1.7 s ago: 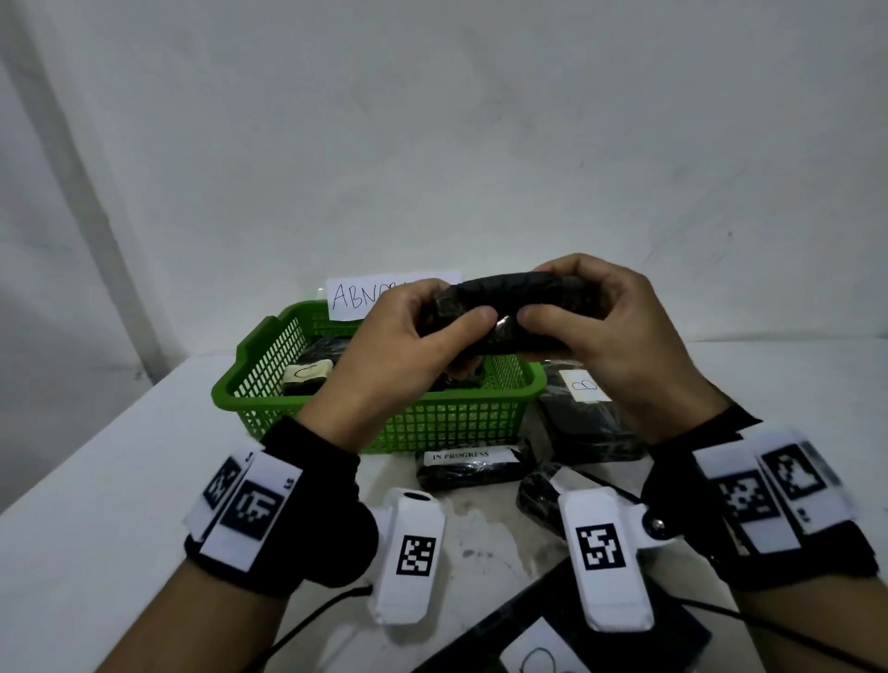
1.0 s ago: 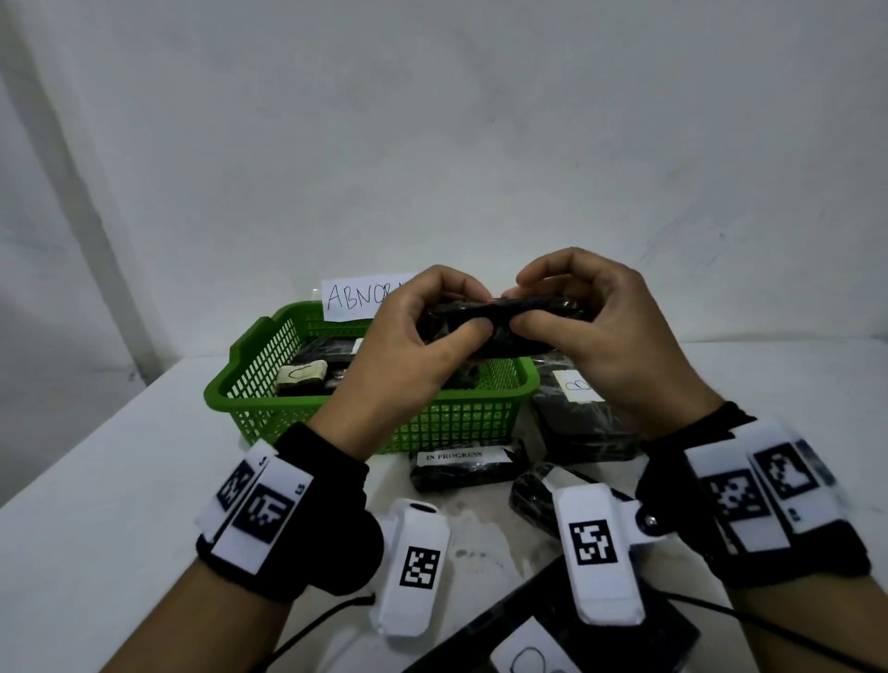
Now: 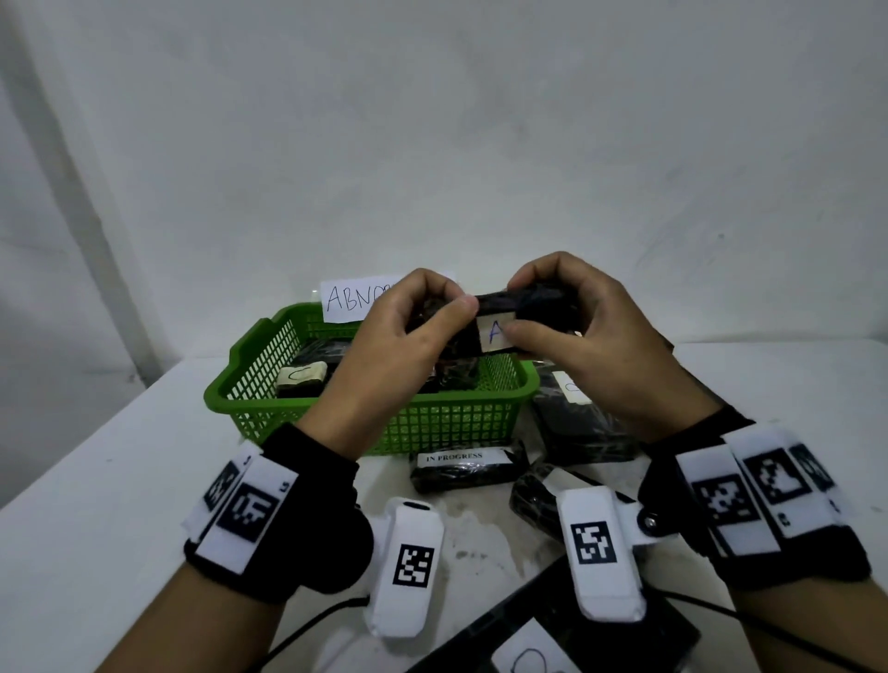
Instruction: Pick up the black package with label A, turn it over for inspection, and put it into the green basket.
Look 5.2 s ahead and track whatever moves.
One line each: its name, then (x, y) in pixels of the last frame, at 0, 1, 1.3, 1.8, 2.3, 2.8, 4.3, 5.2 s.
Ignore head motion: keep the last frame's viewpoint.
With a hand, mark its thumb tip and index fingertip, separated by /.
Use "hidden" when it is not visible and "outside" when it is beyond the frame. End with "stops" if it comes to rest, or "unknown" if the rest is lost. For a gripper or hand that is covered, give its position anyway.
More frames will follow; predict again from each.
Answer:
small narrow black package with blue A label: (499, 321) (495, 296) (500, 317) (505, 310) (516, 305) (504, 294) (502, 331) (391, 267)
left hand: (478, 297)/(469, 311) (490, 328)/(486, 267) (510, 344)/(510, 280) (474, 307)/(480, 309) (491, 344)/(492, 308) (478, 340)/(475, 295) (484, 324)/(479, 273) (331, 250)/(333, 265)
right hand: (501, 324)/(507, 295) (528, 278)/(523, 288) (497, 334)/(499, 290) (490, 363)/(519, 261) (505, 331)/(511, 285) (538, 269)/(485, 276) (504, 316)/(502, 289) (414, 310)/(397, 238)

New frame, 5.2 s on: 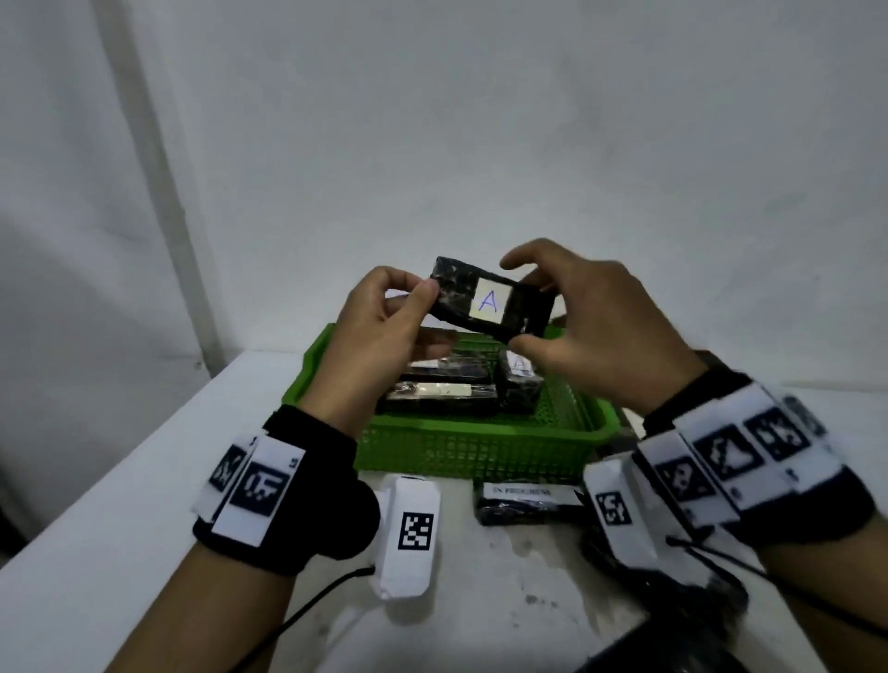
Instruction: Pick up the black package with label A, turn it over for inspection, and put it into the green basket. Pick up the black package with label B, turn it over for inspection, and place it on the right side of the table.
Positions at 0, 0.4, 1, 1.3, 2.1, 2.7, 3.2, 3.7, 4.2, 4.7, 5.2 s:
small narrow black package with blue A label: (490, 300) (385, 386) (370, 409) hidden hidden hidden hidden hidden hidden hidden hidden
large black package with red B label: (663, 649) (663, 649) (663, 649) (663, 649) outside (592, 353) (598, 348) (623, 363) (631, 374) (595, 328) (597, 355)
left hand: (430, 277)/(430, 292) (318, 273)/(321, 278) (332, 294)/(340, 298) (449, 306)/(452, 325) outside/(587, 621) (529, 328)/(502, 303) (555, 336)/(515, 309) (568, 343)/(534, 322) (555, 332)/(524, 334) (506, 333)/(485, 274) (547, 338)/(473, 247)
right hand: (509, 346)/(498, 270) (408, 400)/(392, 371) (371, 394)/(386, 386) (453, 324)/(468, 331) outside/(621, 584) (634, 337)/(645, 292) (618, 343)/(635, 308) (636, 357)/(673, 292) (650, 336)/(674, 331) (658, 313)/(660, 281) (634, 338)/(642, 309)

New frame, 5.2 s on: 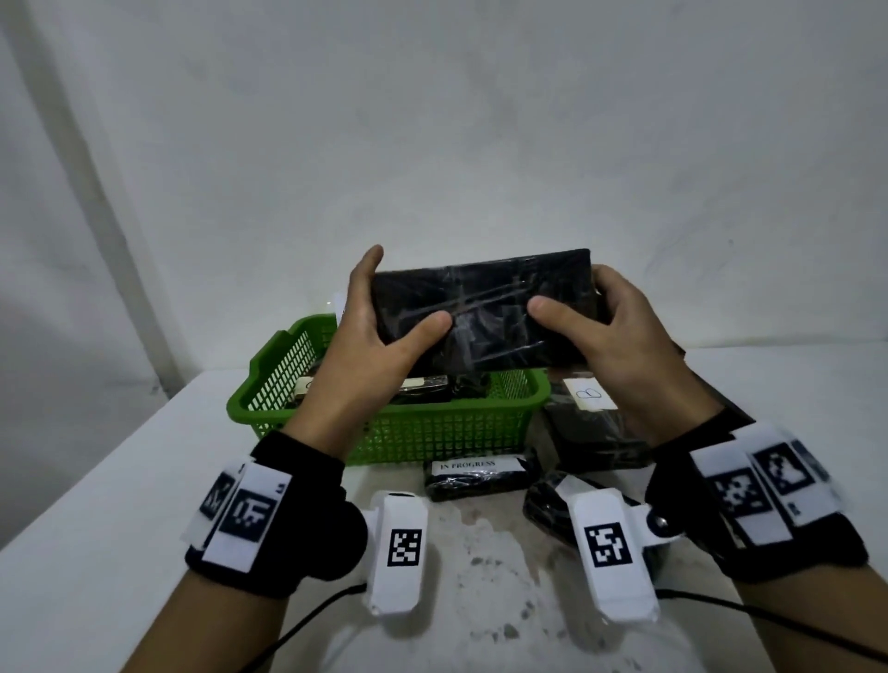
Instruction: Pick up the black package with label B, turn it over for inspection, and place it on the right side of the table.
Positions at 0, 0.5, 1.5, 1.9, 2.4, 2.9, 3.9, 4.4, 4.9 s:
large black package with red B label: (484, 312) (502, 301) (497, 323) (511, 306) (490, 329) (499, 342) (524, 321) (530, 289) (487, 356)
left hand: (450, 307)/(381, 235) (456, 290)/(425, 262) (448, 307)/(412, 269) (372, 257)/(466, 281) (414, 264)/(527, 310) (477, 290)/(495, 304) (513, 388)/(501, 297) (501, 356)/(501, 284) (467, 308)/(456, 314)
right hand: (532, 300)/(542, 276) (541, 287)/(555, 278) (515, 321)/(548, 253) (553, 300)/(577, 229) (512, 372)/(518, 238) (503, 356)/(485, 275) (491, 329)/(529, 251) (544, 276)/(545, 245) (517, 303)/(490, 311)

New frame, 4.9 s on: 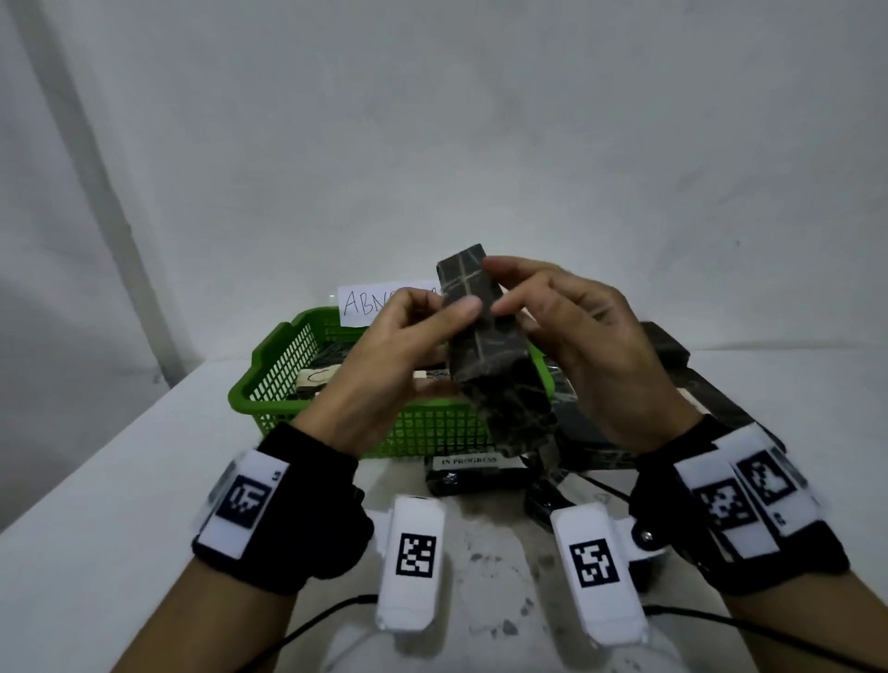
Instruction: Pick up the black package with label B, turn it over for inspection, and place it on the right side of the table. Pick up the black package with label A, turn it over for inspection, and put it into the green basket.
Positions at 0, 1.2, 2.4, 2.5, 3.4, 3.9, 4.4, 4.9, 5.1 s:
large black package with red B label: (494, 350) (521, 312) (706, 515) (681, 506) (672, 512) (667, 506) (666, 509) (640, 501) (640, 501)
slim glossy black package with long white label: (552, 502) (552, 502) (603, 566) (591, 566) (518, 558) stops
left hand: (475, 301)/(463, 307) (510, 359)/(481, 249) (644, 556)/(615, 549) (635, 560)/(607, 554) (620, 522)/(623, 499) (669, 540)/(674, 485) (667, 516)/(655, 486) (498, 658)/outside outside
right hand: (527, 296)/(498, 304) (530, 308)/(513, 257) (751, 556)/(670, 465) (721, 537)/(644, 465) (662, 468)/(657, 411) (724, 458)/(687, 436) (694, 484)/(687, 436) outside outside

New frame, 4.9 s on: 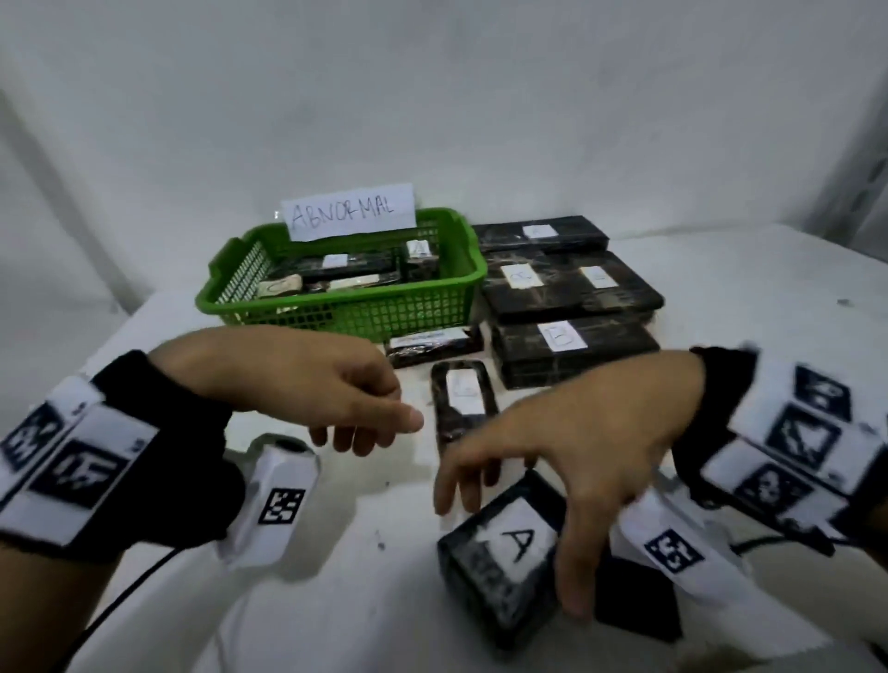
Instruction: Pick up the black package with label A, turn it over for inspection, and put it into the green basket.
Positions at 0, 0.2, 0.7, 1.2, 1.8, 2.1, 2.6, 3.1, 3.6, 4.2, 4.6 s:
boxy black package with black A label: (511, 558) (476, 504) (401, 284) (411, 154) (424, 184) (424, 158) (446, 183) (437, 175) (422, 178) (413, 185) (428, 186)
left hand: (433, 419)/(384, 451) (438, 438)/(403, 457) (386, 314)/(372, 294) (399, 159)/(408, 146) (407, 185)/(413, 174) (386, 165)/(390, 130) (395, 178)/(403, 150) (379, 177)/(397, 153) (397, 189)/(374, 140) (388, 179)/(366, 141) (382, 176)/(380, 142)
right hand: (557, 592)/(445, 514) (474, 550)/(436, 483) (399, 318)/(405, 226) (422, 144)/(416, 145) (412, 174)/(429, 170) (444, 154)/(435, 158) (434, 173)/(421, 173) (424, 165)/(429, 156) (420, 165)/(409, 167) (423, 166)/(427, 162) (431, 171)/(431, 178)

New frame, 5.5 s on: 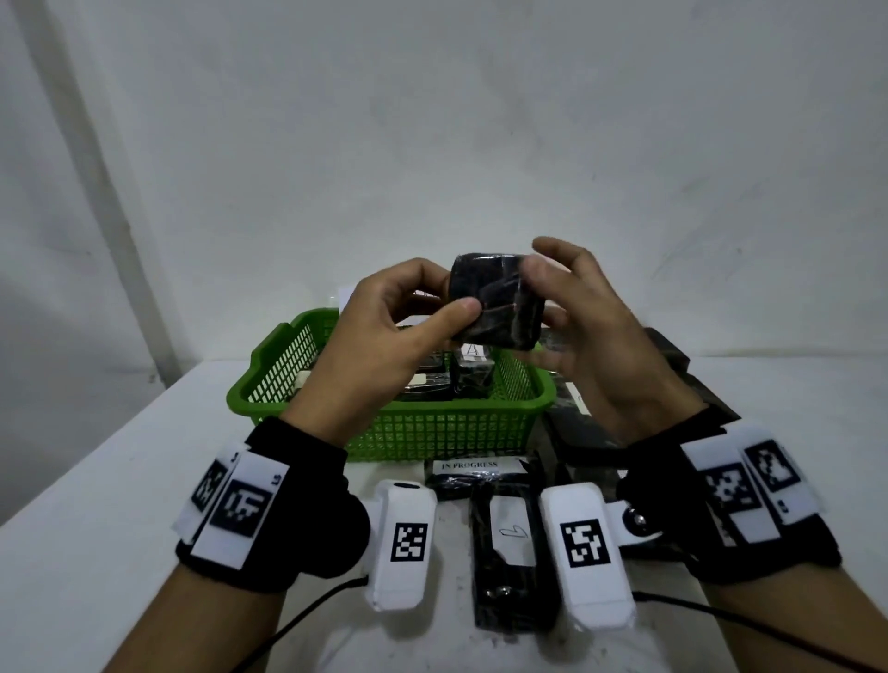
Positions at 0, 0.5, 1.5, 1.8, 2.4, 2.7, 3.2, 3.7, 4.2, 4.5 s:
boxy black package with black A label: (495, 300) (536, 299) (488, 322) (505, 324) (494, 332) (484, 330) (422, 328) (385, 341) (390, 380) (392, 378)
left hand: (478, 306)/(468, 308) (502, 339)/(492, 335) (465, 289)/(465, 308) (469, 301)/(469, 303) (477, 371)/(477, 289) (479, 364)/(473, 298) (425, 312)/(408, 274) (353, 307)/(354, 315) (354, 364)/(364, 375) (373, 370)/(373, 382)
right hand: (517, 263)/(518, 248) (522, 297)/(532, 268) (500, 299)/(505, 251) (514, 299)/(521, 279) (512, 301)/(490, 308) (492, 323)/(506, 301) (458, 362)/(430, 287) (396, 354)/(392, 323) (403, 396)/(411, 371) (404, 403)/(411, 374)

